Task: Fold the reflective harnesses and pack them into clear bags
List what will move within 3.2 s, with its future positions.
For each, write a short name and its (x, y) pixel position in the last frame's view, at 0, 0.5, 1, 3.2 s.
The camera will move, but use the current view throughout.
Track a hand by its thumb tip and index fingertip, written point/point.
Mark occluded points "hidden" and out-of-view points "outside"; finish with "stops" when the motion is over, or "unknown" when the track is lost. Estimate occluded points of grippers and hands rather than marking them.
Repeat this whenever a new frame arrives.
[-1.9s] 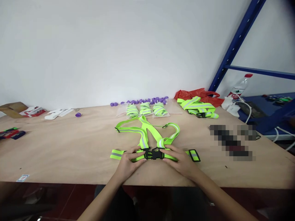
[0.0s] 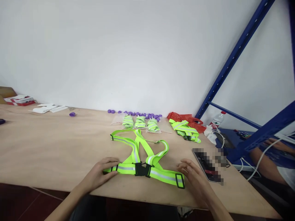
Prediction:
neon green reflective harness: (143, 157) (142, 159) (140, 156) (149, 168)
left hand: (118, 171)/(123, 163) (115, 170)/(119, 163) (113, 164)/(116, 158) (138, 207)/(147, 188)
right hand: (187, 165)/(180, 162) (177, 184)/(172, 171) (177, 175)/(172, 165) (163, 132)/(166, 133)

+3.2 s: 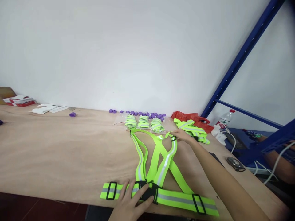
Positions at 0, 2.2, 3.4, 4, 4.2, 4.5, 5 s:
neon green reflective harness: (155, 172) (152, 167) (157, 165) (157, 169) stops
left hand: (144, 218)/(154, 196) outside/(159, 193) (122, 198)/(122, 181) (115, 198)/(121, 191) (114, 199)/(123, 187) (111, 197)/(122, 180) (115, 197)/(114, 186)
right hand: (169, 132)/(172, 134) (144, 123)/(146, 124) (159, 205)/(153, 189) (160, 201)/(155, 185) (163, 200)/(156, 184) (166, 201)/(157, 187) (159, 205)/(153, 190)

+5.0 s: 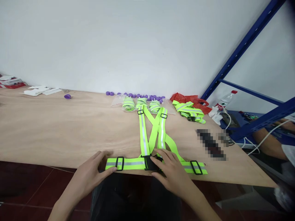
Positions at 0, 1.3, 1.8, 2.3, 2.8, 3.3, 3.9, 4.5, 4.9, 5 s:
left hand: (114, 165)/(112, 157) (158, 164)/(157, 166) (161, 165)/(164, 159) (161, 164)/(167, 158) (161, 165)/(165, 153) (162, 166)/(167, 160) (164, 186)/(167, 166) (164, 192)/(164, 174) (152, 173)/(160, 166) (153, 169)/(161, 162)
right hand: (153, 171)/(147, 160) (139, 184)/(137, 177) (188, 180)/(183, 162) (194, 166)/(190, 157) (193, 169)/(188, 158) (195, 165)/(199, 157) (185, 151)/(184, 138) (145, 165)/(142, 163) (154, 163)/(150, 165) (158, 163)/(154, 166)

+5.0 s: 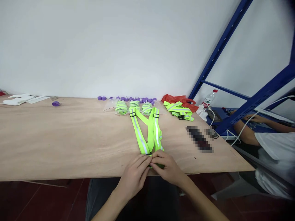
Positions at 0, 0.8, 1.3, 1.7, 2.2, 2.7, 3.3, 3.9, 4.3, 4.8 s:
neon green reflective harness: (147, 138) (148, 147) (149, 148) (150, 143) (149, 140) (149, 152) (148, 147) (150, 146) (151, 148) (151, 155)
left hand: (148, 168)/(155, 160) (141, 176)/(145, 170) (140, 174)/(145, 169) (144, 160)/(146, 161) (147, 150)/(146, 149) (144, 176)/(148, 159) (143, 151)/(144, 156) (145, 151)/(148, 145) (144, 156)/(145, 154) (144, 178)/(149, 161)
right hand: (152, 161)/(149, 165) (159, 170)/(155, 159) (156, 177)/(150, 165) (157, 161)/(153, 156) (155, 151)/(154, 144) (159, 174)/(153, 162) (157, 153)/(156, 147) (157, 154)/(156, 145) (155, 167)/(152, 152) (160, 177)/(153, 161)

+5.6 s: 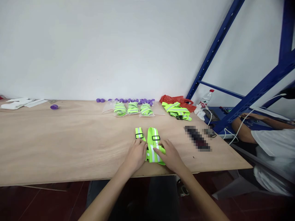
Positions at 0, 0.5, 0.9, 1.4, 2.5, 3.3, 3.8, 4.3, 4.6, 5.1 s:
neon green reflective harness: (151, 147) (150, 146) (149, 147) (149, 151) (152, 147) (154, 150) (152, 149) (146, 148) (140, 139) (139, 138)
left hand: (146, 144)/(148, 147) (146, 144)/(148, 144) (147, 145)/(151, 150) (147, 151)/(150, 147) (147, 136)/(145, 137) (150, 141)/(150, 142) (147, 141)/(148, 140) (138, 134)/(137, 132) (128, 125)/(128, 123) (109, 116)/(109, 113)
right hand: (155, 147)/(157, 147) (156, 149)/(155, 143) (152, 153)/(152, 147) (150, 164)/(150, 146) (154, 140)/(157, 140) (154, 139)/(159, 142) (149, 154)/(148, 138) (142, 154)/(140, 139) (139, 144)/(137, 134) (138, 142)/(137, 133)

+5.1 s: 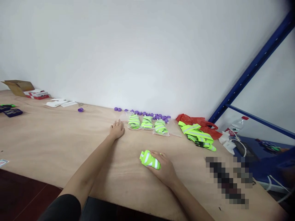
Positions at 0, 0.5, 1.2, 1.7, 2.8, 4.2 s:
neon green reflective harness: (150, 160) (150, 162) (168, 180) (168, 172) (160, 170) (150, 159)
clear plastic bag: (124, 117) (131, 122) (152, 157) (154, 154) (149, 161) (150, 163)
left hand: (123, 127)/(124, 124) (125, 127)/(128, 123) (150, 176)/(162, 171) (158, 187)/(163, 184) (164, 176)/(165, 172) (163, 180)/(160, 166)
right hand: (149, 165)/(149, 153) (149, 169)/(149, 155) (164, 185)/(166, 167) (166, 176)/(168, 162) (161, 178)/(170, 166) (158, 181)/(163, 172)

